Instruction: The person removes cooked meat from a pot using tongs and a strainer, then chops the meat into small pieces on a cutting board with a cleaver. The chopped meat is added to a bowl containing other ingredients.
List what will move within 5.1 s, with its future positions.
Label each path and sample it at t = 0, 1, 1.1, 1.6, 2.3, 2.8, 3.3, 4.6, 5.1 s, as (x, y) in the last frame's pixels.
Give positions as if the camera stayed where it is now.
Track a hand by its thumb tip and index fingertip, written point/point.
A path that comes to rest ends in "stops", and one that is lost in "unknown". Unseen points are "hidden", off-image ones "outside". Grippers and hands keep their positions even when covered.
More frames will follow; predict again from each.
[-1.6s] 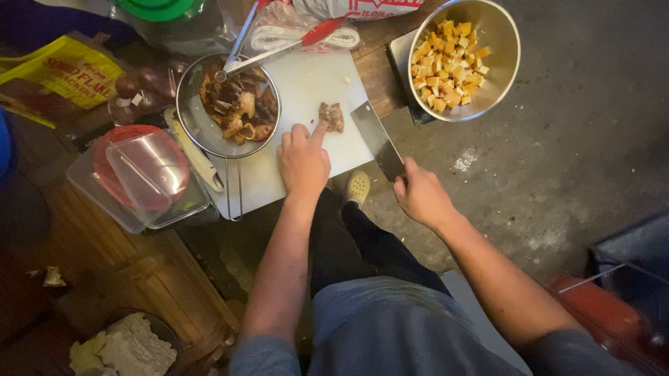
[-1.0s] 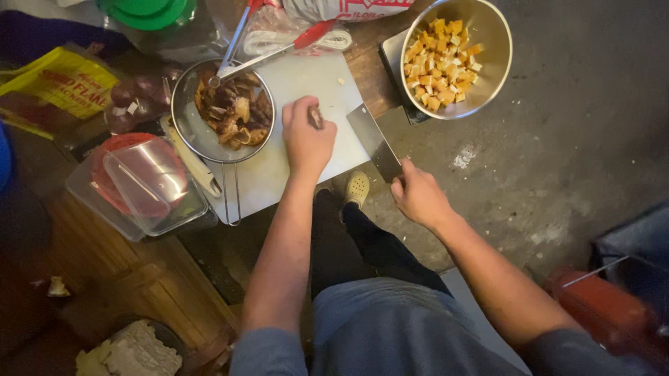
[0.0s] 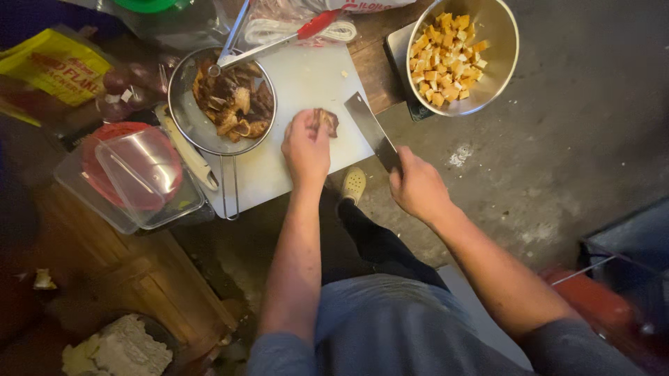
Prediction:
steel cleaver: (372, 132) (355, 130) (354, 130) (346, 129) (362, 142) (343, 138) (336, 137) (374, 114) (359, 102)
piece of cooked meat: (324, 122) (341, 119) (340, 119) (339, 115) (333, 119) (334, 118) (336, 115) (348, 103) (350, 102)
left hand: (325, 126)/(313, 111) (345, 136)/(328, 111) (344, 138)/(327, 112) (340, 137)/(326, 116) (334, 137)/(316, 119) (325, 135)/(314, 120) (327, 134)/(317, 120) (349, 119)/(343, 96) (347, 116)/(345, 101)
right hand: (394, 171)/(396, 150) (383, 175)/(380, 152) (382, 176)/(379, 152) (375, 166)/(369, 145) (393, 180)/(389, 153) (378, 176)/(371, 151) (362, 157)/(356, 133) (399, 157)/(399, 131) (385, 142)/(381, 117)

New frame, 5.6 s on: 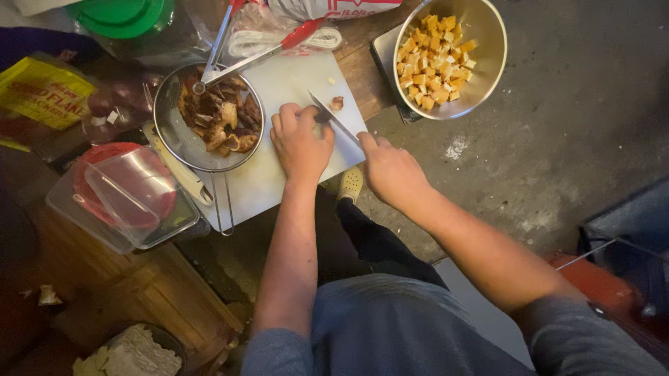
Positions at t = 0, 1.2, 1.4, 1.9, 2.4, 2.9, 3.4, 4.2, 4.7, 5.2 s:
steel cleaver: (337, 121) (363, 125) (340, 128) (350, 103) (460, 19) (359, 158) (337, 189) (333, 186) (331, 191) (332, 185)
red-tipped metal tongs: (246, 50) (246, 50) (246, 50) (246, 50) (246, 50) (246, 50) (214, 87) (5, 276) (30, 252) (54, 160)
piece of cooked meat: (325, 113) (323, 116) (315, 116) (324, 94) (365, 100) stops
left hand: (326, 128)/(317, 114) (306, 142)/(303, 103) (312, 138)/(306, 98) (332, 113)/(319, 68) (333, 84)/(321, 34) (178, 194)/(145, 173) (236, 104)/(223, 82) (127, 248)/(113, 234) (115, 207)/(88, 167) (122, 128)/(117, 102)
right hand: (368, 162)/(364, 136) (378, 155)/(386, 148) (356, 158)/(361, 140) (367, 149)/(373, 126) (476, 94)/(479, 63) (392, 195)/(392, 174) (368, 222)/(365, 201) (364, 218)/(363, 198) (364, 221)/(364, 205) (364, 216)/(361, 198)

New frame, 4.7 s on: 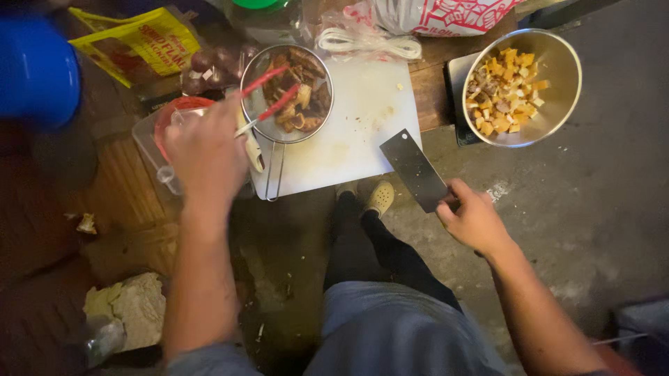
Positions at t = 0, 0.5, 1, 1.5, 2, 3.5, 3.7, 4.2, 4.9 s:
steel cleaver: (414, 170) (418, 164) (417, 167) (428, 151) (405, 137) (376, 134) (375, 136) (373, 133) (376, 114)
red-tipped metal tongs: (234, 121) (250, 59) (233, 78) (350, 155) (350, 178) (342, 167) stops
oblong piece of cooked meat: hidden hidden (291, 56) (389, 120) (381, 138) (371, 129) (371, 132) (374, 132) (370, 128)
left hand: (240, 131)/(234, 89) (262, 65)/(264, 42) (226, 91)/(239, 72) (349, 167)/(346, 141) (346, 194)/(331, 166) (344, 186)/(329, 157) (344, 186)/(330, 158) (344, 187)/(335, 159) (343, 185)/(330, 156)
right hand: (441, 204)/(443, 190) (443, 199)/(443, 182) (444, 202)/(445, 186) (446, 187)/(451, 170) (427, 177)/(429, 158) (403, 179)/(400, 153) (405, 180)/(400, 156) (404, 175)/(399, 156) (396, 157)/(400, 131)

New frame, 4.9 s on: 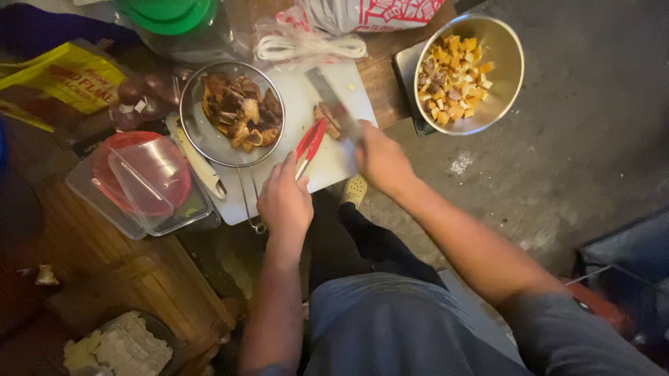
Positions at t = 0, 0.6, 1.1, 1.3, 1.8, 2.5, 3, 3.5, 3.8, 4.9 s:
steel cleaver: (334, 104) (359, 155) (387, 130) (383, 109) (365, 103) (368, 114) (359, 78) (369, 106) stops
red-tipped metal tongs: (300, 167) (303, 151) (311, 151) (314, 140) stops
oblong piece of cooked meat: (329, 120) (336, 114) (345, 106) (346, 107) (350, 103) (351, 105) (354, 101) (358, 95) (357, 97) (360, 92)
left hand: (306, 180)/(291, 151) (311, 162)/(295, 135) (319, 168)/(296, 126) (321, 155)/(308, 116) (324, 154)/(314, 115) stops
right hand: (358, 148)/(361, 122) (375, 191)/(378, 171) (403, 171)/(407, 149) (403, 152)/(405, 130) (394, 149)/(390, 123) (401, 146)/(392, 123) (389, 128)/(385, 98) (402, 150)/(395, 123) (396, 145)/(388, 126) (402, 149)/(393, 126)

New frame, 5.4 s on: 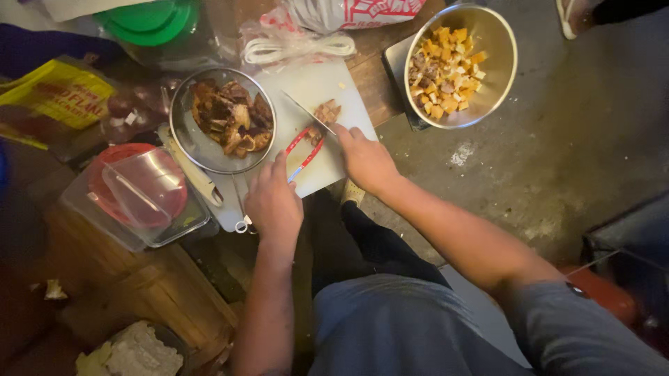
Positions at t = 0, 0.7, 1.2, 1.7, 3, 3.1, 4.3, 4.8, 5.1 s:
steel cleaver: (309, 113) (333, 142) (309, 120) (320, 138) (373, 123) (372, 126) (330, 122) stops
red-tipped metal tongs: (284, 172) (285, 171) (283, 174) (279, 172) (299, 178) (303, 177) (282, 128) (286, 178) (282, 180)
left hand: (293, 186)/(280, 151) (290, 189)/(276, 153) (290, 191)/(274, 155) (286, 188)/(271, 153) (309, 190)/(284, 163) (314, 186)/(292, 163) (292, 139)/(273, 114) (296, 187)/(277, 165) (292, 188)/(272, 167)
right hand: (349, 152)/(338, 128) (371, 172)/(358, 151) (345, 158)/(336, 134) (364, 171)/(349, 149) (388, 162)/(394, 139) (385, 166)/(394, 140) (337, 161)/(352, 131) stops

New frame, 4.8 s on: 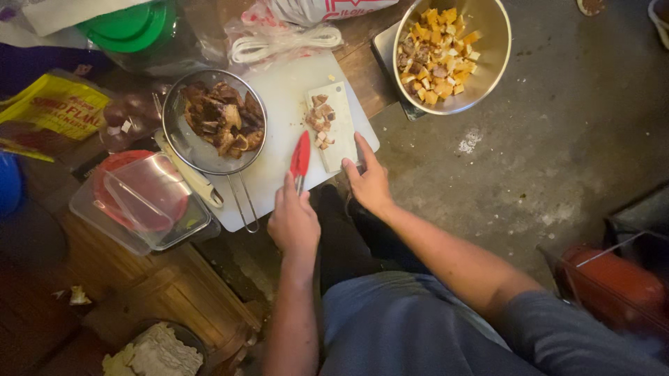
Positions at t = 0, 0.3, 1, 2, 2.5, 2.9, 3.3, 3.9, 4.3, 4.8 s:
steel cleaver: (332, 126) (336, 127) (430, 68) (403, 137) (393, 139) (384, 140) (384, 145) (382, 145) (383, 147) (385, 151)
red-tipped metal tongs: (297, 183) (293, 185) (237, 195) (214, 188) (177, 194) (169, 210) (174, 210) (180, 192) (142, 211) (154, 206)
oblong piece of cooked meat: (321, 120) (326, 121) (413, 65) (467, 105) stops
wire mesh strainer of meat: (214, 121) (214, 121) (214, 121) (214, 121) (214, 121) (214, 121) (214, 121) (214, 142) (223, 137) (223, 137)
large chunk of cooked meat: hidden hidden hidden hidden hidden hidden hidden (192, 136) (172, 145) (181, 139)
left hand: (307, 191)/(288, 171) (303, 192)/(283, 173) (253, 202)/(220, 174) (233, 199)/(187, 173) (196, 198)/(161, 179) (187, 211)/(153, 193) (201, 222)/(147, 194) (200, 204)/(147, 181) (160, 211)/(135, 196) (169, 207)/(146, 194)
right hand: (345, 162)/(359, 133) (348, 163)/(361, 133) (433, 133)/(457, 96) (432, 189)/(441, 163) (422, 188)/(429, 163) (414, 186)/(419, 161) (412, 190)/(418, 166) stops

